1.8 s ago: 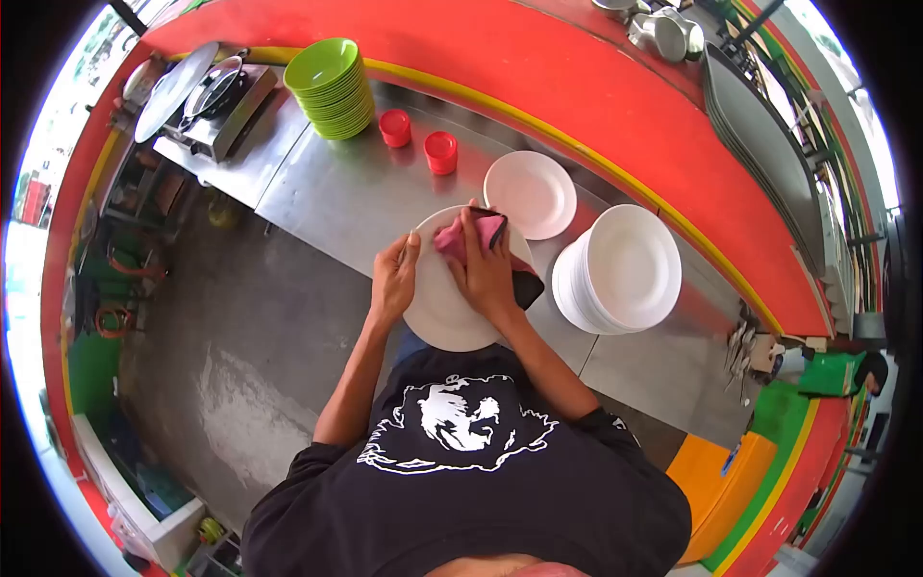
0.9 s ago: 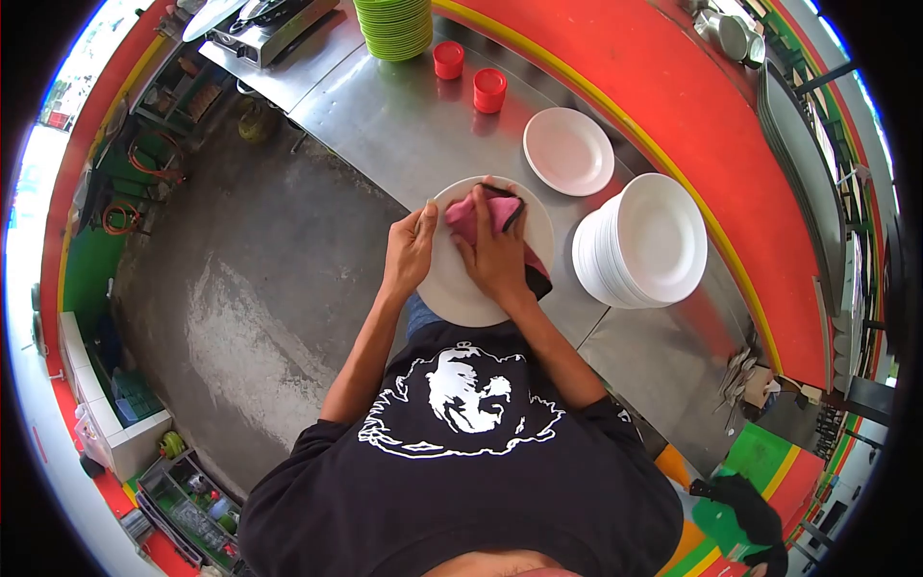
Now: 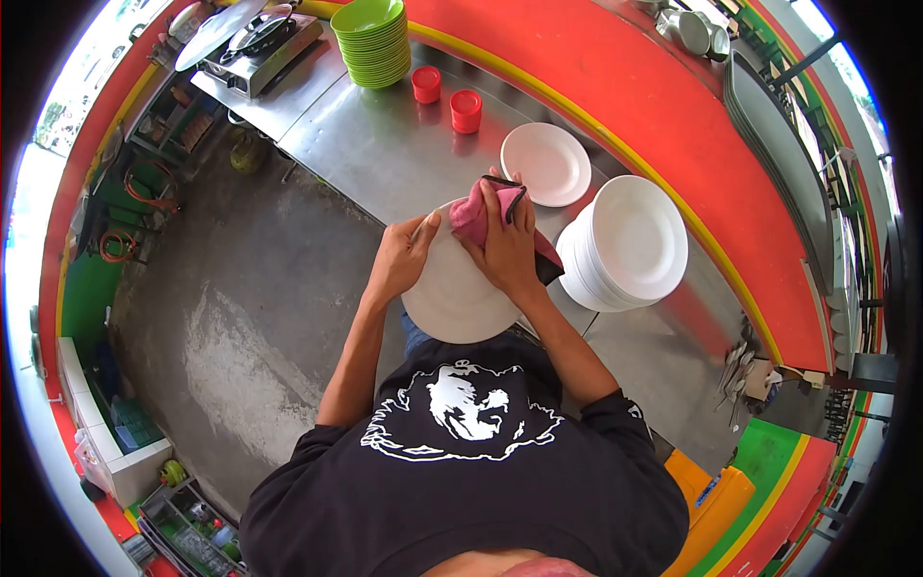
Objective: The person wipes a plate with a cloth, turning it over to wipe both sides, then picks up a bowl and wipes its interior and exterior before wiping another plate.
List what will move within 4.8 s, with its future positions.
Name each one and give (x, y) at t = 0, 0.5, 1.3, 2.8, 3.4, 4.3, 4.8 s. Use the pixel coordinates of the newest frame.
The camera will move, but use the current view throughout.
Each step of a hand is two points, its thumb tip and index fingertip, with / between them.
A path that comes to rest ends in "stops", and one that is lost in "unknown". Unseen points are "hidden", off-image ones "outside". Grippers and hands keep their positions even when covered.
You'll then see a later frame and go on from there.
pink and black cloth: (486, 213) (540, 253) (558, 207) (500, 221) (545, 213) (511, 264) (559, 207)
white plate: (464, 271) (453, 245) (471, 243) (502, 258) (483, 232) (478, 210) (485, 187)
left hand: (436, 214)/(434, 231) (388, 202)/(409, 210) (400, 220)/(416, 250) (450, 212)/(470, 246) (414, 193)/(446, 205) (400, 155)/(402, 193) (445, 142)/(457, 147)
right hand: (458, 233)/(488, 180) (517, 276)/(524, 235) (555, 205)/(548, 196) (479, 238)/(496, 198) (533, 226)/(552, 195) (545, 218)/(512, 213) (536, 199)/(552, 202)

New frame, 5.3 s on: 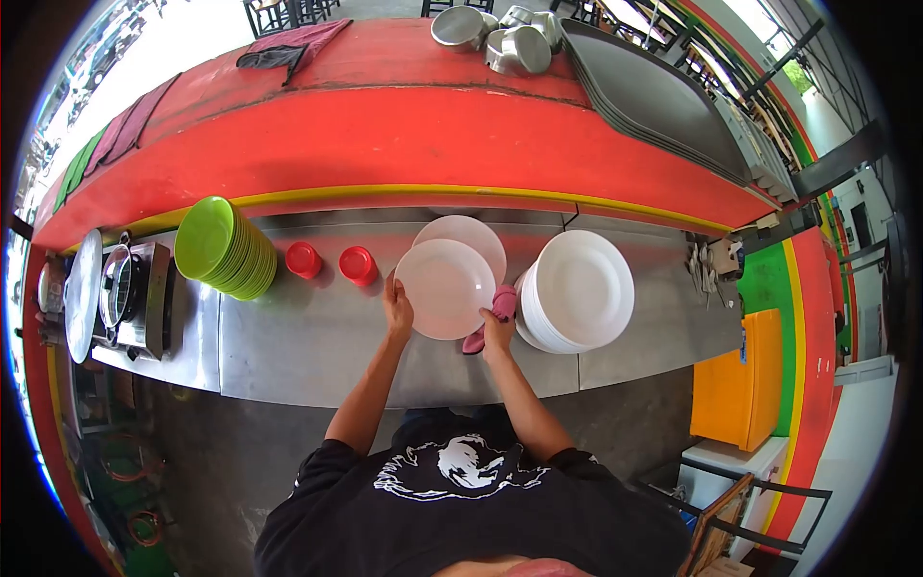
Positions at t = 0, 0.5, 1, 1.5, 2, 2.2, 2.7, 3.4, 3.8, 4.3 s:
pink and black cloth: (500, 306) (505, 294) (504, 288) (603, 310) (621, 327) (622, 327) (633, 350) (490, 301) (495, 296) (475, 324)
white plate: (444, 288) (453, 273) (443, 261) (536, 267) (571, 285) (577, 287) stops
white plate: (464, 235) (464, 235) (464, 235) (464, 235) (464, 235) (464, 235) (464, 235) (456, 261) (456, 261) (437, 280)
left hand: (397, 278)/(400, 267) (407, 263)/(406, 251) (392, 257)/(395, 247) (481, 246)/(484, 232) (533, 258)/(534, 242) (541, 262)/(540, 251) (482, 268)/(480, 257) (424, 272)/(408, 259) (425, 271)/(405, 250) (393, 284)/(391, 268)
right hand: (482, 307)/(495, 300) (485, 290)/(504, 287) (481, 286)/(497, 279) (582, 302)/(597, 301) (606, 324)/(620, 326) (610, 326)/(626, 325) (618, 335)/(634, 340) (475, 289)/(489, 292) (477, 290)/(498, 288) (459, 319)/(468, 316)

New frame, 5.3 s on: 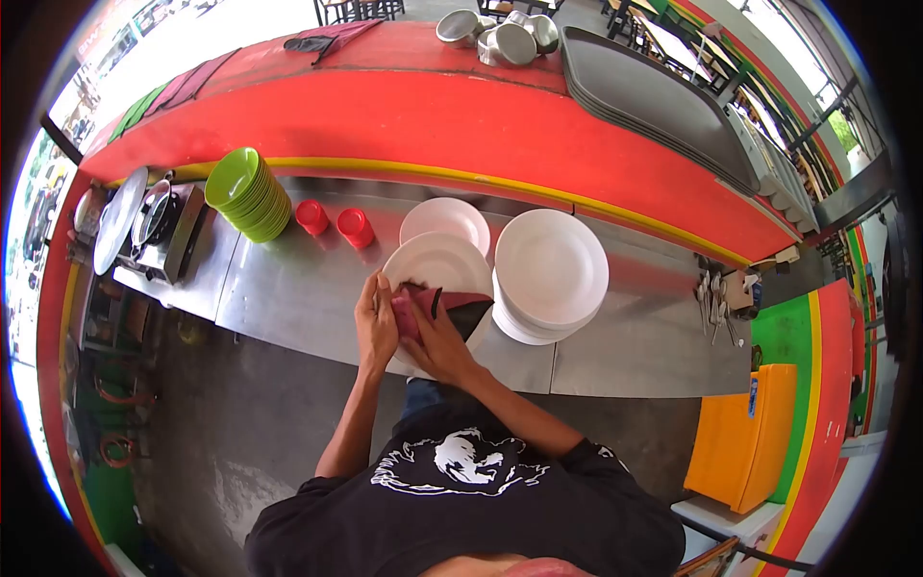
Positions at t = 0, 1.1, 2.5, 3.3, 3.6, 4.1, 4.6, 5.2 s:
pink and black cloth: (415, 307) (438, 382) (426, 407) (431, 346) (454, 332) (439, 347) (458, 334) (481, 338)
white plate: (436, 287) (441, 360) (439, 393) (447, 401) (412, 389) (443, 414) (420, 381) (437, 389)
left hand: (382, 277)/(387, 268) (384, 352)/(383, 337) (382, 388)/(387, 373) (390, 395)/(392, 382) (364, 412)/(363, 393) (399, 386)/(404, 380) (366, 387)/(376, 377) (383, 404)/(395, 393)
right hand: (402, 341)/(411, 293) (437, 410)/(434, 364) (425, 431)/(419, 385) (418, 369)/(428, 319) (439, 351)/(459, 308) (433, 372)/(433, 327) (445, 355)/(466, 312) (461, 354)/(485, 310)

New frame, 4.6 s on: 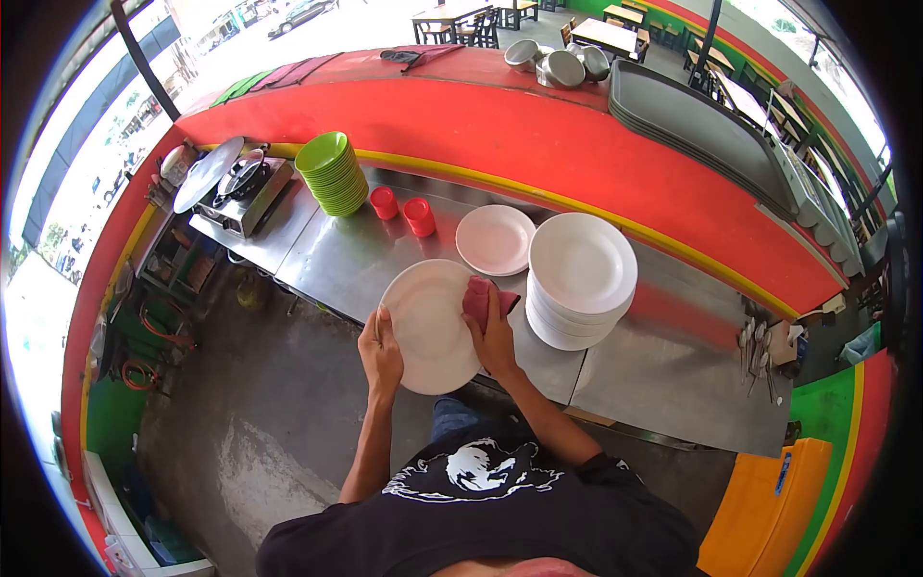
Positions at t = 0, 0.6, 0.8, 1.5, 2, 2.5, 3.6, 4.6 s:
pink and black cloth: (482, 300) (500, 303) (505, 307) (491, 312) (426, 380) (480, 379) (419, 381) (394, 318)
white plate: (434, 326) (445, 332) (454, 341) (440, 345) (442, 337) (442, 353) (365, 361) (360, 380)
left hand: (383, 308)/(396, 311) (392, 324)/(408, 326) (406, 324)/(416, 331) (392, 325)/(403, 322) (384, 335)/(399, 329) (384, 327)/(402, 325) (307, 339)/(337, 347) (311, 348)/(335, 373)
right hand: (466, 316)/(493, 283) (478, 314)/(508, 277) (485, 323)/(509, 282) (472, 335)/(496, 294) (410, 409)/(422, 363) (481, 404)/(479, 369) (397, 390)/(420, 369) (380, 335)/(405, 311)

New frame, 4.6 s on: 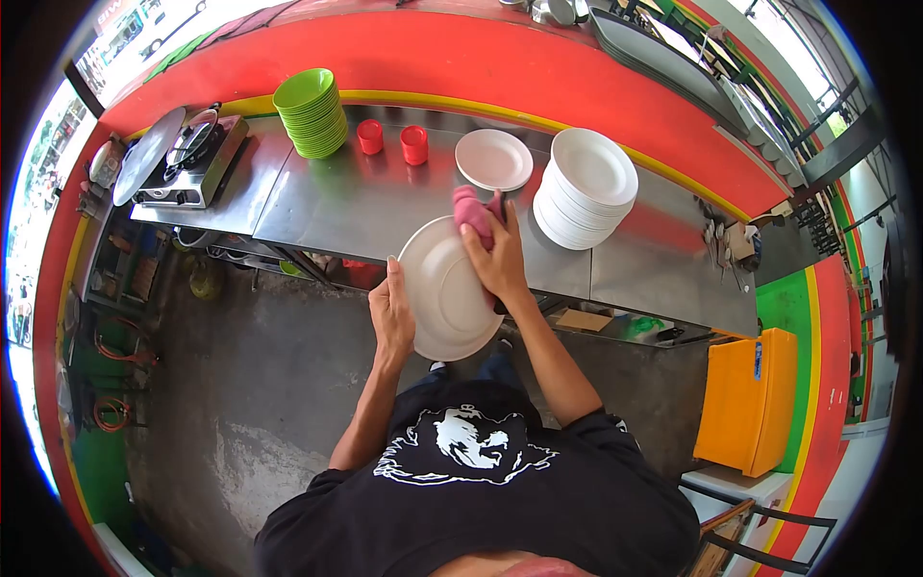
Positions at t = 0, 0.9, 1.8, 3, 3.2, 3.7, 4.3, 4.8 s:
pink and black cloth: (476, 215) (444, 286) (516, 257) (619, 255) (640, 236) (653, 194) (644, 179) (675, 196)
white plate: (451, 287) (457, 255) (440, 273) (540, 241) (570, 217) (598, 182) (595, 170) (597, 167)
left hand: (390, 263)/(418, 289) (383, 246)/(420, 254) (363, 252)/(395, 278) (495, 204)/(497, 185) (529, 175)/(531, 161) (566, 146)/(564, 137) (560, 146)/(560, 134) (557, 138)/(556, 135)
right hand: (466, 233)/(482, 208) (426, 314)/(431, 271) (505, 261)/(504, 251) (601, 250)/(608, 249) (622, 231)/(625, 233) (642, 193)/(645, 194) (633, 176)/(639, 175) (666, 186)/(667, 186)

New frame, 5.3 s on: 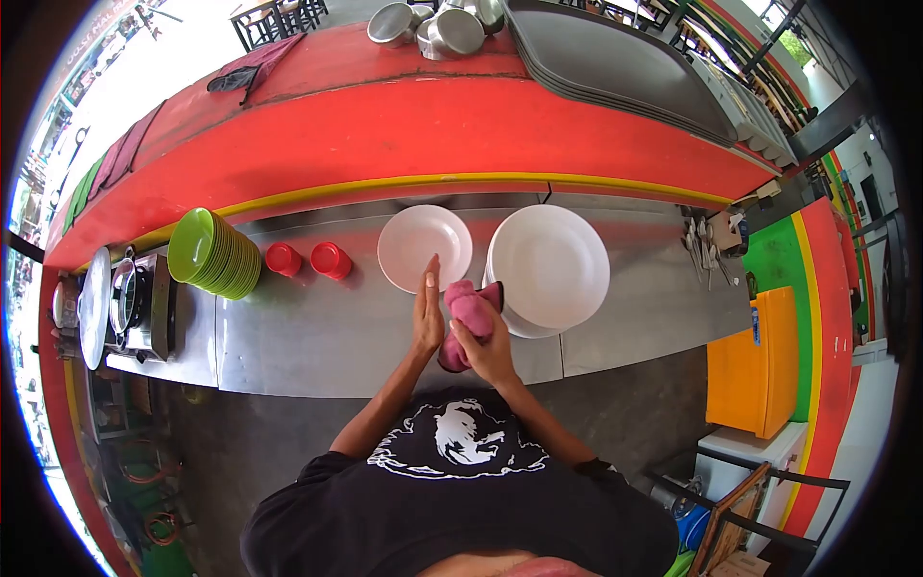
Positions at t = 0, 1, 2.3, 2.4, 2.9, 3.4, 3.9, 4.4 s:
pink and black cloth: (469, 312) (457, 265) (366, 326) (373, 309) (373, 320) (385, 329) (397, 345) (453, 324)
white plate: (424, 248) (424, 249) (378, 298) (387, 303) (381, 293) (383, 298) (392, 307) (451, 376)
left hand: (426, 275)/(435, 256) (390, 255)/(380, 244) (320, 291)/(339, 287) (330, 291)/(347, 287) (326, 287)/(345, 281) (328, 286)/(346, 281) (330, 299)/(349, 297) (398, 343)/(404, 337)
right hand: (455, 321)/(463, 301) (445, 262)/(474, 249) (356, 359)/(347, 323) (359, 336)/(349, 300) (365, 341)/(358, 304) (376, 349)/(368, 313) (383, 371)/(373, 339) (423, 348)/(419, 309)

